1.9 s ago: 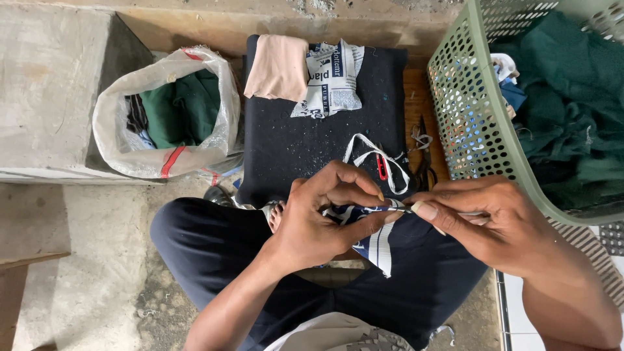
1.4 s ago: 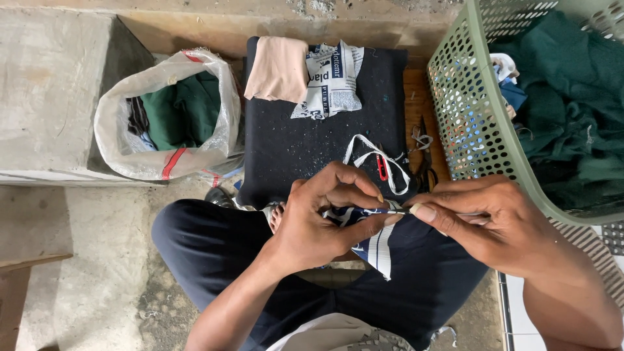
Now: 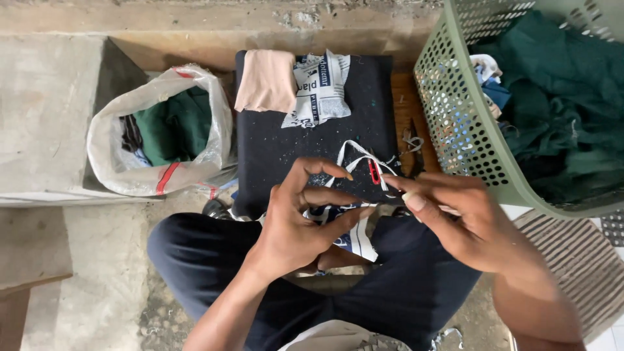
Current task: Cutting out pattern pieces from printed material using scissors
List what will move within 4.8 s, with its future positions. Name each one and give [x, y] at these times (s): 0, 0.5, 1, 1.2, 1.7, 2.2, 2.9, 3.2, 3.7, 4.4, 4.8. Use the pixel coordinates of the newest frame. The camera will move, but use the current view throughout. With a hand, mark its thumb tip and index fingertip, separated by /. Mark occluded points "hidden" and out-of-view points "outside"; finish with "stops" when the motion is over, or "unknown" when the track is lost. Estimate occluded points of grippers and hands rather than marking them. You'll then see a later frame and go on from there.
white and navy newsprint fabric piece: [353, 232] [357, 238] [357, 238] [357, 239] [357, 240] [358, 238] [359, 237] [357, 239] [350, 243] [349, 249] [350, 250]
metal thread snips with dark blades: [421, 200] [398, 208] [393, 209] [392, 209] [392, 209] [421, 203] [418, 202] [412, 189] [398, 205] stops
left hand: [363, 214]/[343, 177] [375, 220]/[352, 183] [376, 221]/[353, 184] [375, 220]/[353, 185] [375, 222]/[352, 186] [371, 218]/[348, 183] [368, 218]/[342, 182] [367, 217]/[340, 182] [366, 214]/[337, 180] [368, 214]/[344, 180] [368, 215]/[344, 180]
right hand: [411, 202]/[384, 184] [401, 219]/[383, 201] [400, 216]/[383, 202] [399, 215]/[382, 204] [398, 215]/[383, 211] [395, 226]/[385, 200] [380, 208]/[380, 207] [413, 199]/[389, 203] [401, 213]/[385, 193] stops

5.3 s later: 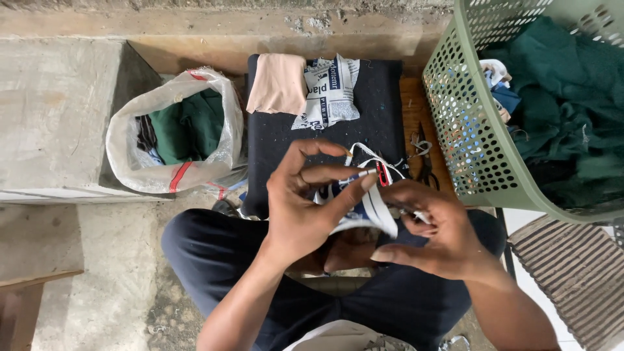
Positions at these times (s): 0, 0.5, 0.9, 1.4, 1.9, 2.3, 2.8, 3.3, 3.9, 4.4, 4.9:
white and navy newsprint fabric piece: [363, 207] [340, 182] [377, 182] [388, 93] [335, 95] [312, 93] [315, 109] [329, 164] [345, 148] [353, 154] [348, 138]
metal thread snips with dark blades: [414, 214] [428, 187] [455, 143] [518, 18] [433, 89] [386, 128] [420, 113] [391, 103] [396, 100] [407, 97] [404, 112]
left hand: [371, 180]/[343, 156] [318, 145]/[288, 145] [339, 204]/[333, 145] [355, 179]/[352, 169] [310, 92]/[321, 109] [292, 63]/[308, 74] [291, 96]/[282, 115] [341, 152]/[352, 130] [361, 146]/[357, 137] [368, 144]/[370, 128] [358, 123]/[359, 99]
right hand: [378, 254]/[377, 204] [382, 200]/[385, 190] [406, 157]/[412, 153] outside outside [369, 125]/[368, 140] [381, 131]/[374, 119] [356, 134]/[347, 129] [367, 118]/[358, 111] [376, 106]/[369, 100] [369, 134]/[370, 118]

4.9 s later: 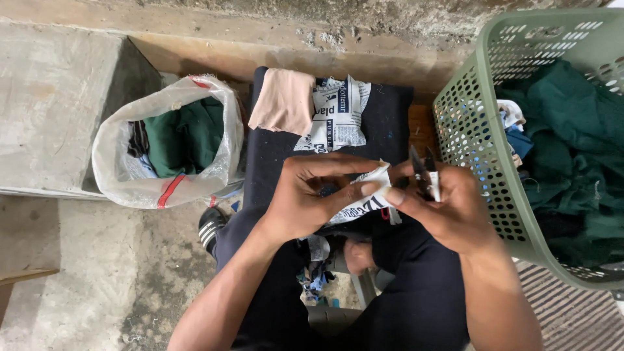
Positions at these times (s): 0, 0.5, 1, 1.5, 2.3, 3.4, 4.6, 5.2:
white and navy newsprint fabric piece: [361, 200] [366, 199] [363, 205] [366, 202] [371, 205] [370, 206] [374, 207] [378, 209]
metal thread snips with dark blades: [425, 175] [424, 170] [428, 168] [420, 185] stops
left hand: [375, 189]/[380, 165] [373, 192]/[368, 154] [376, 200]/[381, 169] [380, 195]/[387, 168] [386, 197]/[394, 173] [387, 198]/[395, 173] [390, 202]/[398, 175] [392, 206]/[399, 177]
right hand: [384, 194]/[386, 175] [376, 184]/[377, 177] [396, 178]/[390, 170] [418, 182]/[415, 199] [407, 186]/[405, 204] [405, 183]/[418, 212] [406, 183]/[435, 214] [406, 183]/[435, 215]

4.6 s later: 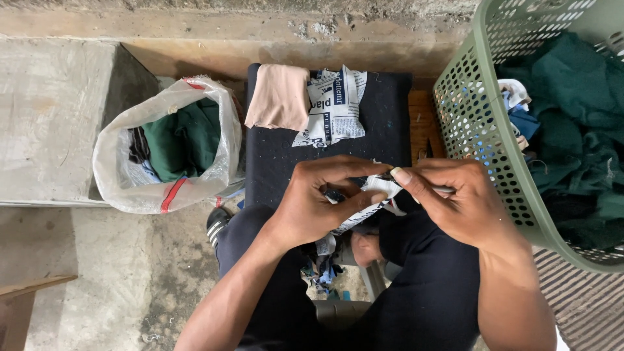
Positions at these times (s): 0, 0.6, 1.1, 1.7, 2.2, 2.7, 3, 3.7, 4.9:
white and navy newsprint fabric piece: [366, 203] [369, 205] [369, 205] [369, 204] [369, 203] [369, 203] [368, 203] [368, 203] [338, 222]
metal thread snips with dark blades: [411, 181] [412, 182] [412, 182] [410, 181] [410, 181] [410, 180] [409, 180] [413, 181] [460, 179]
left hand: [381, 197]/[388, 169] [383, 201]/[389, 171] [382, 202]/[389, 170] [383, 198]/[388, 169] [382, 198]/[387, 169] [383, 198]/[388, 168] [381, 198]/[386, 167] [381, 198]/[386, 167] [343, 205]/[345, 167]
right hand: [399, 176]/[430, 207] [398, 177]/[430, 207] [398, 177]/[426, 209] [396, 175]/[426, 209] [397, 176]/[414, 206] [397, 176]/[421, 205] [397, 175]/[420, 206] [396, 175]/[420, 204] [409, 184]/[403, 177]

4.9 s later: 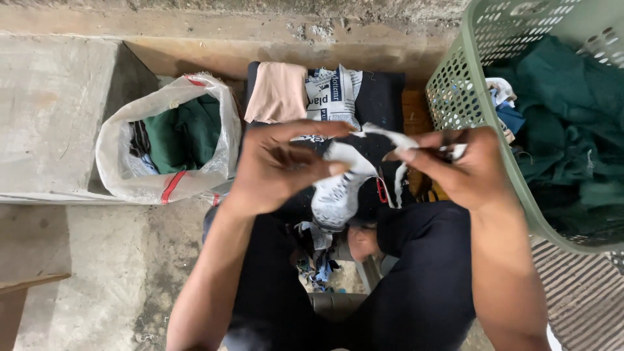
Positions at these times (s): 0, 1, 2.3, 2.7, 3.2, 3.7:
white and navy newsprint fabric piece: [338, 185] [320, 166] [346, 114] [350, 106] [340, 54] [336, 102]
metal thread snips with dark blades: [449, 150] [413, 251] [411, 68] [423, 52] [395, 5] [370, 114]
thin white fabric strip: [395, 139] [351, 239] [356, 220] stops
left hand: [342, 169]/[344, 134] [324, 102]/[313, 55] [306, 100]/[336, 114] [333, 82]/[321, 89] [322, 28]/[318, 25] [318, 125]/[313, 124]
right hand: [403, 158]/[397, 151] [366, 269]/[352, 234] [371, 80]/[385, 92] [381, 67]/[395, 77] [365, 21]/[377, 24] [353, 116]/[358, 121]

